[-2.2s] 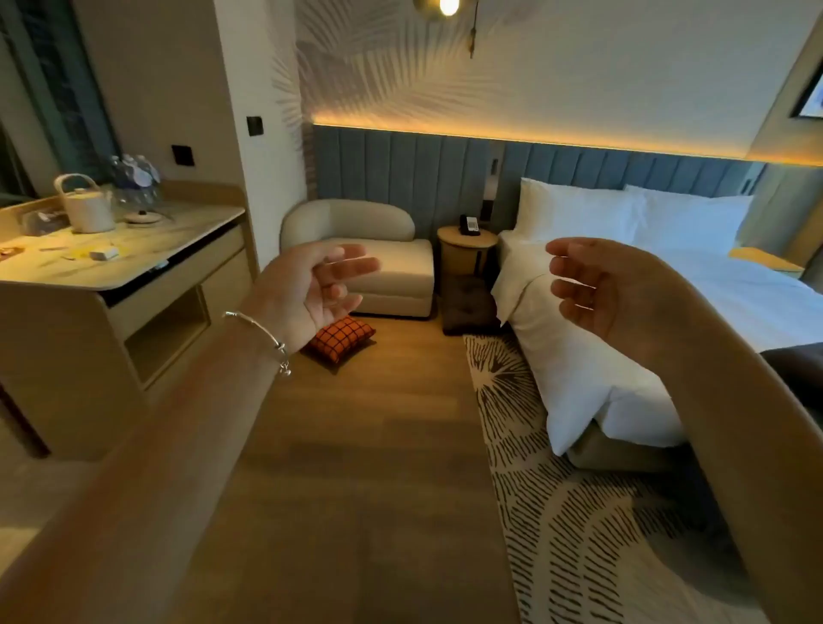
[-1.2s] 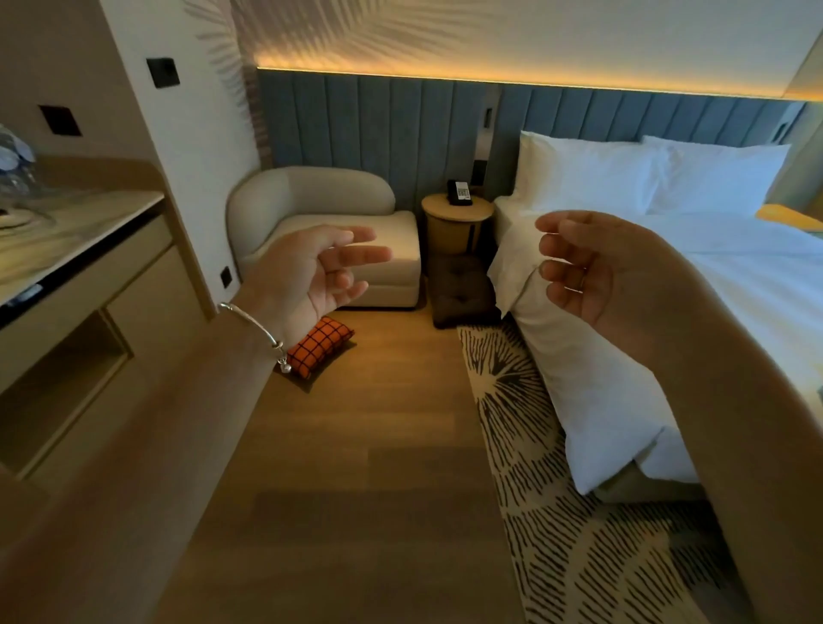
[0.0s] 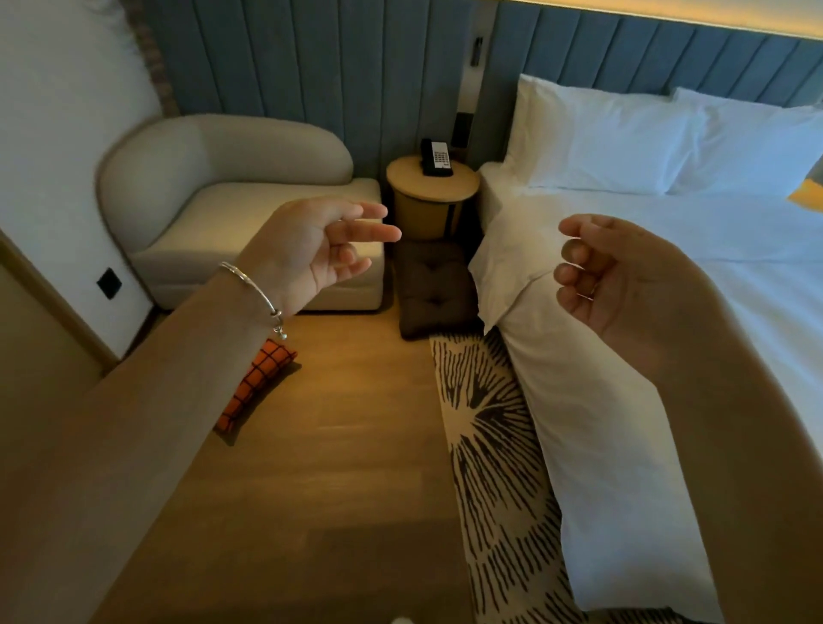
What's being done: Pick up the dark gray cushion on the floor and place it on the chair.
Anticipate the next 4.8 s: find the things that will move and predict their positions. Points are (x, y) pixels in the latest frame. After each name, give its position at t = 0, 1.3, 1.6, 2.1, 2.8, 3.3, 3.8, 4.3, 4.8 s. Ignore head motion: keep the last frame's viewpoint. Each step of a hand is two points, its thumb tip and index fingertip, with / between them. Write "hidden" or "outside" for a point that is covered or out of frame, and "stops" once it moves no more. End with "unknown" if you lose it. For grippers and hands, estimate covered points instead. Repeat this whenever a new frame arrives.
dark gray tufted cushion: (436, 289) (436, 289) (436, 289) (436, 289) (436, 289) (431, 285) (434, 285) (433, 241) (425, 202)
left hand: (361, 211)/(387, 214) (413, 113)/(424, 115) (414, 105)/(423, 106) (436, 113)/(444, 114) (418, 231)/(418, 233) (404, 270)/(400, 278) (399, 273)/(400, 282) (402, 200)/(401, 216) (396, 146)/(392, 159)
right hand: (577, 227)/(563, 225) (504, 116)/(497, 112) (491, 104)/(486, 100) (498, 115)/(494, 111) (460, 242)/(460, 244) (459, 272)/(463, 281) (461, 265)/(463, 276) (463, 208)/(467, 233) (462, 178)/(467, 200)

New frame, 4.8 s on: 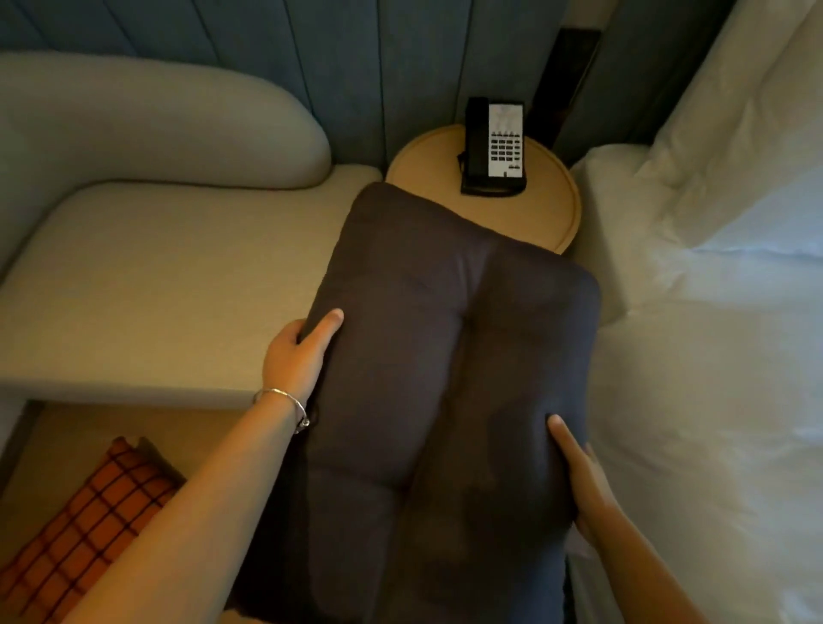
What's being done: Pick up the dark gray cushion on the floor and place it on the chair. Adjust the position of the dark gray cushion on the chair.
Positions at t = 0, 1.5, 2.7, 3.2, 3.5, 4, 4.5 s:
dark gray tufted cushion: (431, 418) outside outside outside outside outside (24, 88)
left hand: (340, 308)/(336, 325) outside outside outside outside outside outside
right hand: (546, 419)/(547, 421) outside/(40, 131) outside/(68, 60) outside/(70, 87) outside/(67, 68) outside/(63, 29) outside

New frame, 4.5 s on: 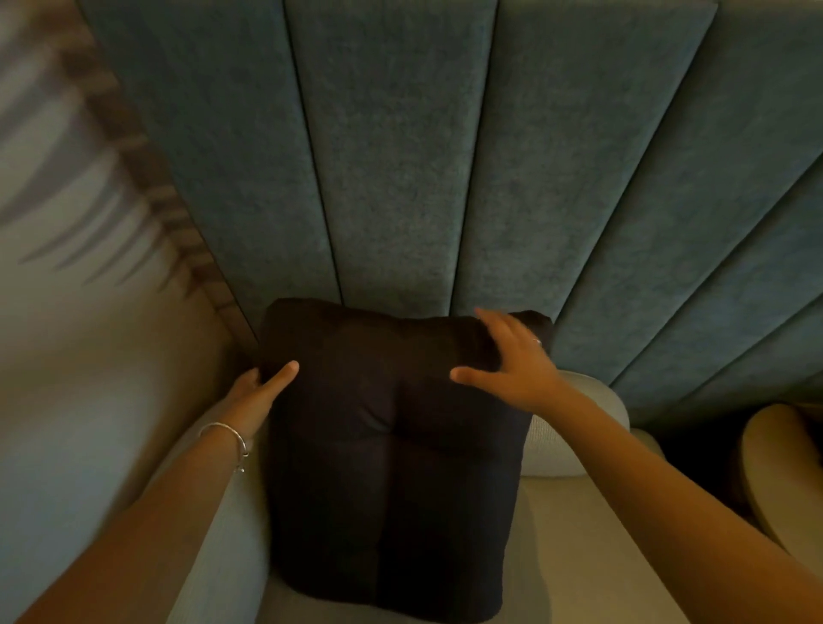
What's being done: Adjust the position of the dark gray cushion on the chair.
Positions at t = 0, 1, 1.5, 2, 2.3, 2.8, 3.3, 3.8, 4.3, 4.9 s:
dark gray tufted cushion: (396, 457) (490, 470) (556, 477) (445, 467) (423, 484) (417, 479) (424, 484) stops
left hand: (298, 361)/(271, 366) (402, 404)/(406, 375) (340, 497)/(345, 505) (254, 393)/(264, 407) (286, 391)/(276, 405) (398, 405)/(392, 381) (314, 403)/(311, 392) (252, 411)/(256, 421) (244, 434)/(248, 432) outside
right hand: (451, 366)/(477, 302) (482, 320)/(509, 315) unknown

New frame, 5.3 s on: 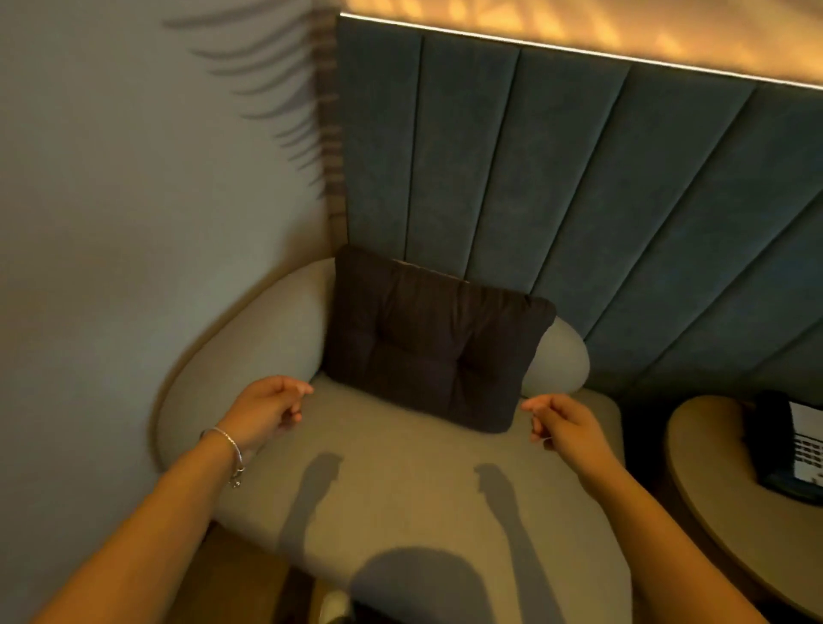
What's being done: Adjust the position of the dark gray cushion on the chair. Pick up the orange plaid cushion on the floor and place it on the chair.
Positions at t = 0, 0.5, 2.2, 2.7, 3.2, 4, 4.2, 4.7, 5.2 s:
orange plaid cushion: hidden outside outside outside outside outside outside (163, 499) (307, 380)
left hand: (302, 389)/(314, 392) (240, 615)/outside outside unknown
right hand: (536, 404)/(522, 411) (601, 618)/outside outside unknown

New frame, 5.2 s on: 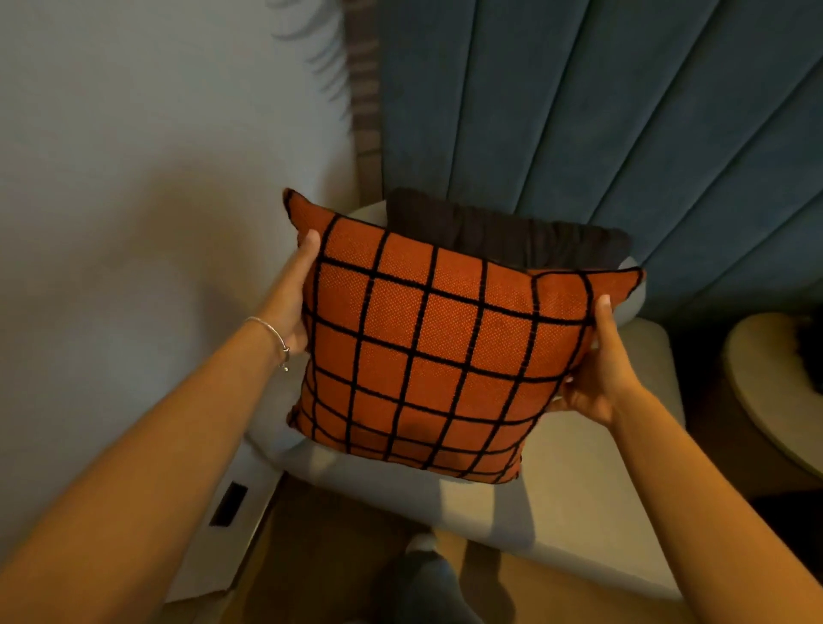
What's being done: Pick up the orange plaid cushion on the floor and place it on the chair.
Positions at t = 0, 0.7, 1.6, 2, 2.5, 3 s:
orange plaid cushion: (437, 350) (433, 304) (432, 308) (431, 310) (430, 284) (430, 284)
left hand: (320, 232)/(351, 250) (387, 242)/(383, 266) (390, 254)/(376, 270) (399, 276)/(400, 258) (407, 274)/(415, 270) (385, 266)/(384, 248)
right hand: (599, 297)/(542, 318) (518, 278)/(514, 315) (492, 290)/(515, 306) (464, 308)/(476, 284) (466, 277)/(475, 251) (486, 288)/(500, 269)

